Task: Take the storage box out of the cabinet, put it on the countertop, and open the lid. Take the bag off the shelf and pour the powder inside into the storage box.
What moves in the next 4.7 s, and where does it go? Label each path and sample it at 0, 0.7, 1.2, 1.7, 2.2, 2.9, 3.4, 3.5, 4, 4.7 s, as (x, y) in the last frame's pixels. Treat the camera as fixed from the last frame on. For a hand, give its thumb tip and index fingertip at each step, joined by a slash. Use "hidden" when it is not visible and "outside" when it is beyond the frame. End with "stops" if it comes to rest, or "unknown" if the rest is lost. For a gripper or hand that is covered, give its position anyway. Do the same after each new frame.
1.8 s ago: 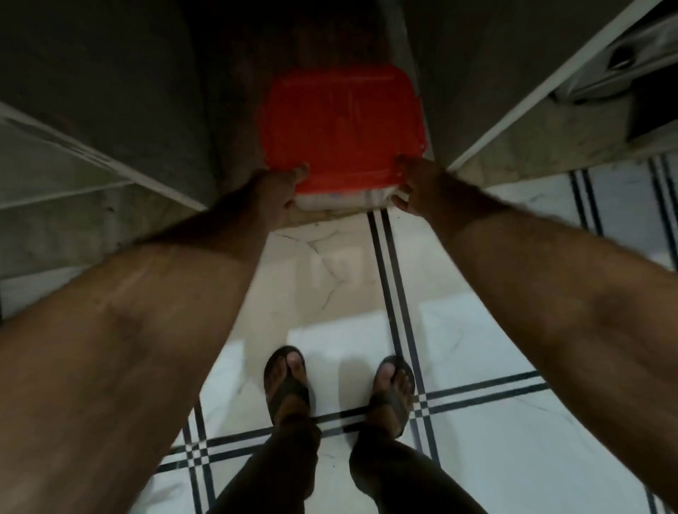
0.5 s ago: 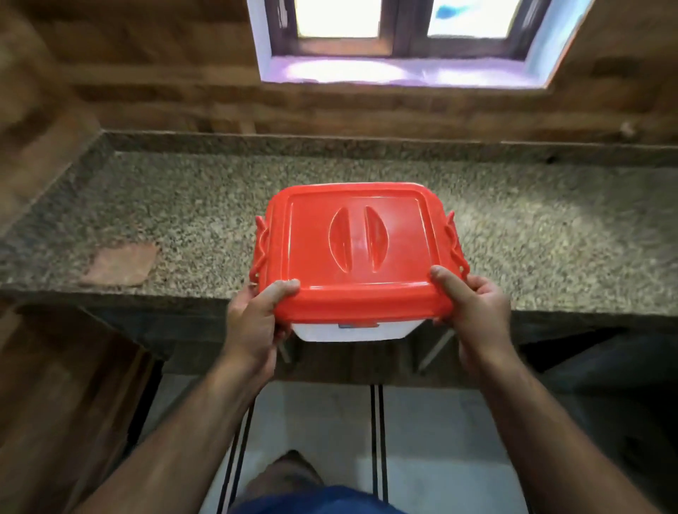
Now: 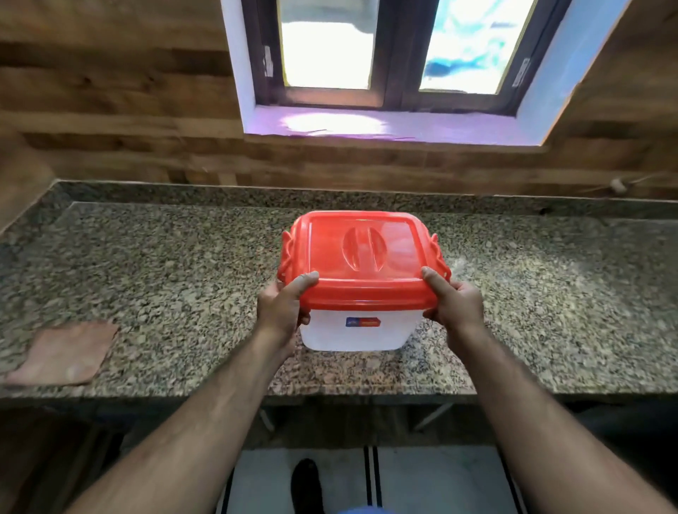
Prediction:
translucent plastic storage box: (360, 297) (361, 267) (365, 271) (365, 271) (365, 271) (361, 256) (357, 256) (357, 256) (370, 253) (370, 253)
red plastic lid: (363, 258) (365, 241) (368, 250) (365, 245) (393, 181) (470, 238) (464, 273) (464, 287) stops
left hand: (315, 276)/(305, 282) (290, 225)/(288, 247) (294, 258)/(306, 267) (339, 235)/(282, 219) (316, 194)/(273, 175) (406, 295)/(376, 293) (404, 291)/(373, 290) (402, 292)/(372, 291) (375, 248)/(351, 244) outside
right hand: (421, 270)/(429, 285) (434, 229)/(437, 249) (447, 254)/(434, 268) (404, 233)/(432, 230) (451, 167)/(467, 160) (472, 247)/(479, 237) (451, 302)/(454, 289) (459, 273)/(456, 271) (362, 144)/(366, 159) outside

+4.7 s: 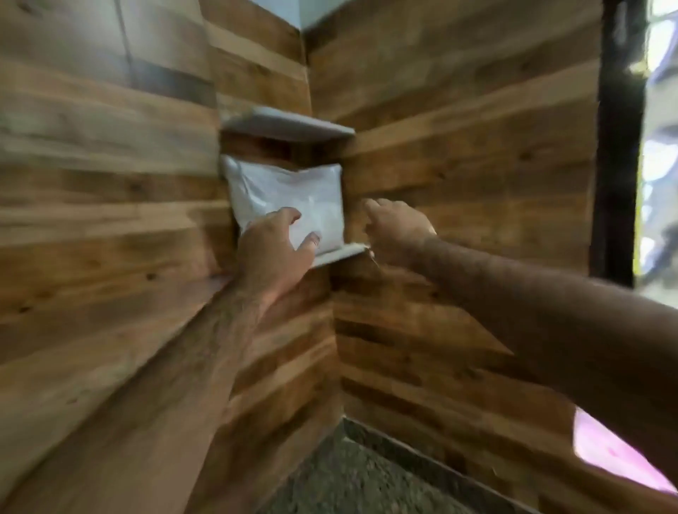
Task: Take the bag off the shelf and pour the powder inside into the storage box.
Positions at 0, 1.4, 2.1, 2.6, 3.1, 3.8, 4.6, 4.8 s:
white mesh zipper bag: (291, 205) (345, 242) outside outside outside outside outside outside
left hand: (320, 233)/(300, 216) (298, 157)/(282, 187) outside outside outside outside outside outside
right hand: (369, 232)/(364, 215) (371, 174)/(363, 185) outside outside outside outside outside outside

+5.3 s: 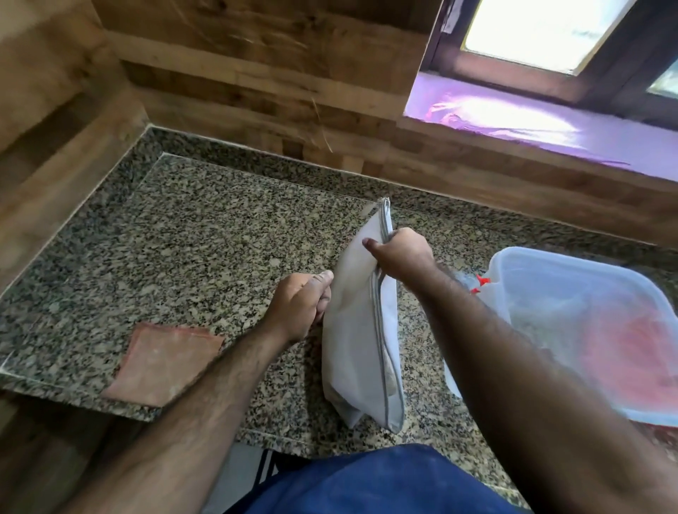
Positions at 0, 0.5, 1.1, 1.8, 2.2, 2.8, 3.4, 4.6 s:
white mesh zipper bag: (363, 321) (367, 327) (456, 170) (622, 155) outside outside outside outside
left hand: (330, 273)/(325, 305) (325, 236)/(326, 270) (258, 33)/(287, 86) outside/(440, 38) outside outside outside outside
right hand: (367, 238)/(385, 261) (362, 226)/(393, 258) outside outside outside outside outside outside

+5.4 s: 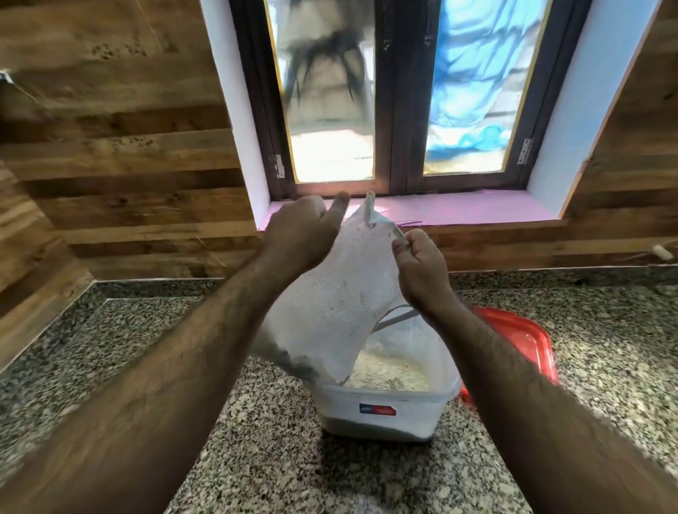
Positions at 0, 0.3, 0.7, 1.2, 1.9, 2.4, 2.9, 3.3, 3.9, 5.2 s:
white mesh zipper bag: (331, 295) (336, 301) (335, 304) (351, 307) (363, 300) (357, 297) (356, 306) (364, 304) (369, 307) (362, 301)
left hand: (343, 192)/(326, 230) (272, 250)/(268, 264) (246, 282)/(255, 313) (247, 282)/(257, 309) (271, 223)/(258, 264) (292, 220)/(267, 249) (277, 221)/(289, 237) (248, 236)/(267, 220) (278, 243)/(284, 213) (323, 235)/(285, 244)
right hand: (399, 236)/(399, 252) (410, 248)/(406, 263) (412, 264)/(403, 275) (439, 264)/(420, 271) (463, 258)/(437, 264) (368, 245)/(383, 223) (355, 264)/(379, 260) (366, 251)/(390, 259) (362, 253)/(385, 260) (402, 233)/(430, 241)

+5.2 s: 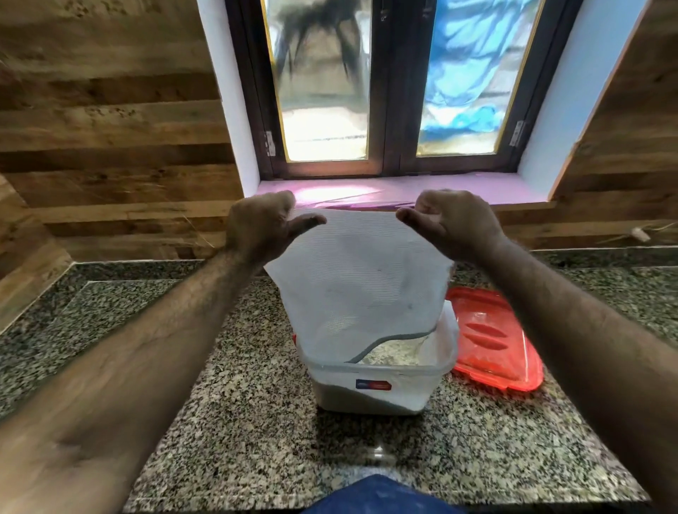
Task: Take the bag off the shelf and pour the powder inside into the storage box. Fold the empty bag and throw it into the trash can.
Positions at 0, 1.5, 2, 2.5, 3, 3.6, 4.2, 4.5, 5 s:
white mesh zipper bag: (360, 278) (343, 272) (336, 273) (337, 276) (353, 276) (356, 248) (258, 243) (209, 306) (209, 389)
left hand: (322, 210)/(281, 220) (368, 224)/(328, 218) (364, 221)/(328, 215) (370, 221)/(333, 216) (378, 221)/(338, 217) (336, 184)/(301, 203) (176, 232)/(191, 266) (144, 302)/(166, 321) (177, 383)/(164, 379)
right hand: (401, 210)/(427, 219) (416, 227)/(419, 197) (411, 225)/(419, 192) (406, 226)/(417, 200) (417, 237)/(443, 191) (465, 220)/(493, 208) (301, 239)/(306, 238) (243, 283)/(255, 278) (233, 364)/(266, 347)

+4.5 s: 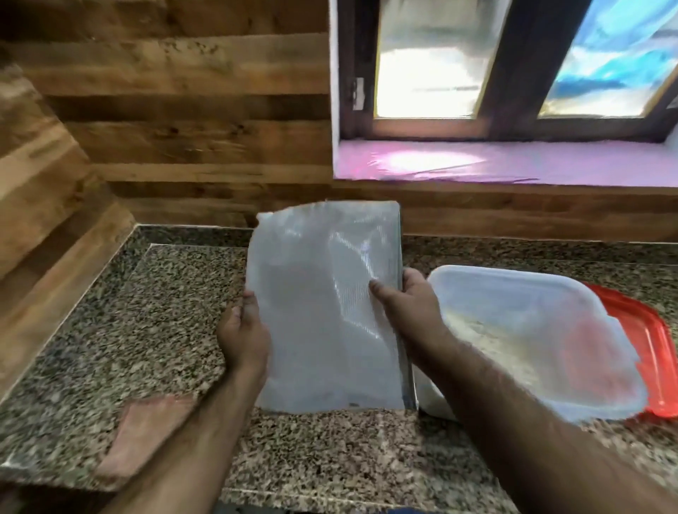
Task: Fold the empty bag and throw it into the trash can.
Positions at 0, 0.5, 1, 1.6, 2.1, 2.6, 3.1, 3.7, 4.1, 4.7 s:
translucent plastic storage box: (524, 344) (524, 344) (524, 344) (524, 344) (524, 344) (524, 344) (524, 344) (524, 344) (524, 344) (516, 366)
red plastic lid: (630, 352) (630, 352) (630, 352) (630, 352) (611, 340) (596, 291) (510, 251) (474, 330) (471, 331) (477, 328)
white mesh zipper bag: (328, 305) (304, 382) (305, 380) (317, 387) stops
left hand: (246, 291)/(267, 312) (268, 370)/(251, 362) (294, 412)/(287, 371) (386, 322)/(380, 316) (608, 396)/(537, 367) (609, 393)/(531, 356) (511, 240)/(443, 225) (473, 298)/(433, 273) (472, 295)/(429, 293) (500, 306)/(442, 316)
right hand: (369, 281)/(378, 273) (330, 357)/(361, 339) (304, 409)/(311, 368) (444, 310)/(429, 289) (623, 370)/(618, 377) (661, 337)/(655, 331) outside (601, 312)/(599, 313) (590, 330)/(573, 332) (614, 323)/(604, 336)

